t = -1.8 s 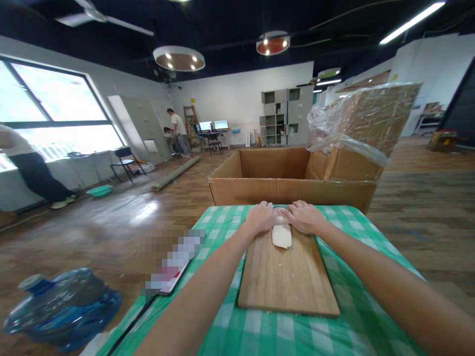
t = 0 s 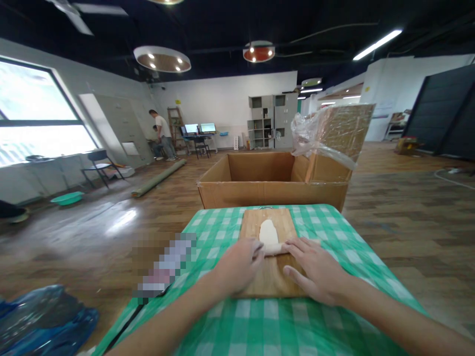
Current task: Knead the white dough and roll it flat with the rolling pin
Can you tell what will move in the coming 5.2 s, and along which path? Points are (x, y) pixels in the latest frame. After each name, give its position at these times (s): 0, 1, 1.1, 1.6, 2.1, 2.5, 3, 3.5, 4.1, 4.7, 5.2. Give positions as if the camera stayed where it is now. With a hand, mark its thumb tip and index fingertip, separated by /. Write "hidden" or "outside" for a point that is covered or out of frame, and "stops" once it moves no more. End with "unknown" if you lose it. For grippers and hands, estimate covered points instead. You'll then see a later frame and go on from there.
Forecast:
wooden rolling pin: (276, 249) (279, 234) (292, 216) (276, 237) (273, 250) (272, 237) (273, 234) (283, 246) (284, 250) (276, 232) (275, 229)
white dough: (269, 235) (264, 217) (266, 220) (268, 257) (269, 258) (271, 254) stops
left hand: (263, 251)/(265, 252) (265, 216)/(264, 214) (265, 227)/(264, 226) (253, 224)/(255, 223) (266, 239)/(264, 229) (262, 224)/(263, 221) (266, 225)/(266, 222) (265, 242)/(265, 233) (268, 247)/(263, 236) (264, 220)/(260, 217) (263, 218)/(261, 218)
right hand: (287, 270)/(282, 252) (292, 247)/(294, 241) (299, 236)/(300, 230) (290, 248)/(290, 245) (273, 251)/(272, 233) (273, 230)/(272, 226) unknown

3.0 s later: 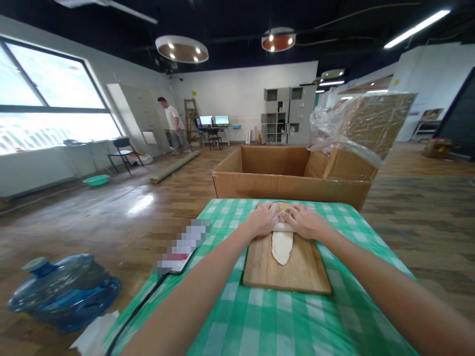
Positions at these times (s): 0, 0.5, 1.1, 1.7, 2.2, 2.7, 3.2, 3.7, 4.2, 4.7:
wooden rolling pin: (286, 226) (297, 239) (298, 243) (288, 225) (287, 222) (293, 230) (298, 247) (296, 236) (289, 225) (289, 223)
left hand: (279, 217)/(279, 214) (279, 234)/(278, 225) (282, 239)/(276, 227) (277, 212)/(273, 209) (276, 210)/(273, 210) (278, 223)/(276, 222) (280, 251)/(276, 231) (282, 231)/(276, 226) (278, 215)/(276, 214) (278, 214)/(275, 213)

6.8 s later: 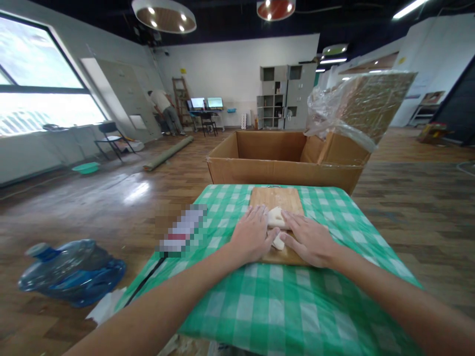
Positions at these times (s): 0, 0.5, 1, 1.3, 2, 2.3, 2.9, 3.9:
wooden rolling pin: (288, 224) (283, 209) (282, 206) (283, 208) (286, 222) (288, 219) (283, 206) (285, 209)
left hand: (277, 230)/(270, 213) (275, 197)/(268, 190) (276, 191)/(266, 184) (275, 198)/(267, 190) (277, 226)/(269, 207) (276, 216)/(269, 205) (273, 197)/(272, 192) (271, 208)/(269, 204)
right hand: (281, 238)/(281, 215) (280, 202)/(276, 197) (281, 197)/(278, 192) (279, 204)/(278, 198) (277, 235)/(282, 211) (279, 218)/(280, 207) (280, 198)/(274, 192) (277, 207)/(282, 197)

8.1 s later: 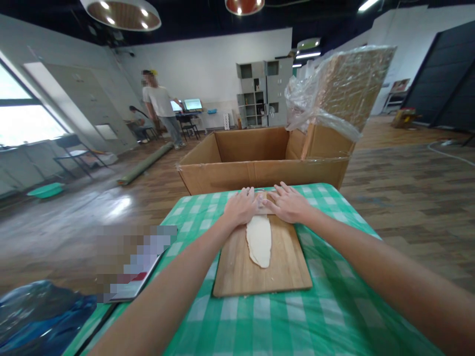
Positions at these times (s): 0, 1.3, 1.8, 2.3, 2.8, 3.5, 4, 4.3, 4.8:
wooden rolling pin: (266, 210) (263, 213) (264, 209) (267, 221) (271, 239) (271, 223) (272, 226) (265, 238) (265, 232)
left hand: (258, 203)/(259, 197) (253, 208)/(253, 202) (256, 201)/(253, 193) (258, 223)/(252, 210) (254, 268)/(247, 231) (258, 214)/(260, 205) (260, 224)/(256, 207) (255, 254)/(250, 222) (257, 246)/(252, 219)

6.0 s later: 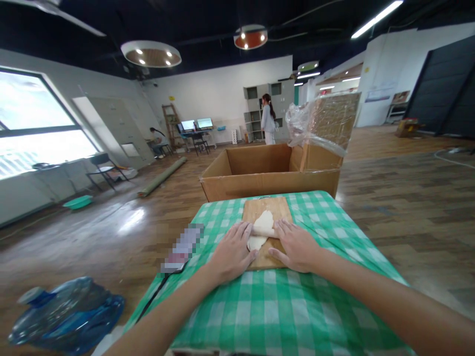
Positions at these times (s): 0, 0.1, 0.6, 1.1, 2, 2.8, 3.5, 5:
wooden rolling pin: (269, 232) (268, 233) (260, 244) (263, 244) (267, 245) (260, 245) (272, 219) (273, 221)
white dough: (260, 231) (260, 231) (260, 232) (260, 232) (263, 229) (273, 222) stops
left hand: (257, 251)/(256, 228) (252, 252)/(254, 234) (261, 222)/(254, 220) (267, 227)/(256, 221) (277, 211)/(263, 214) (255, 219)/(254, 226) (267, 213)/(264, 211) (267, 221)/(264, 213)
right hand: (269, 252)/(272, 228) (271, 250)/(271, 231) (276, 245)/(275, 242) (280, 246)/(279, 245) (279, 247)/(279, 244) (283, 247)/(281, 245) (275, 217)/(276, 214) (273, 223)/(277, 208)

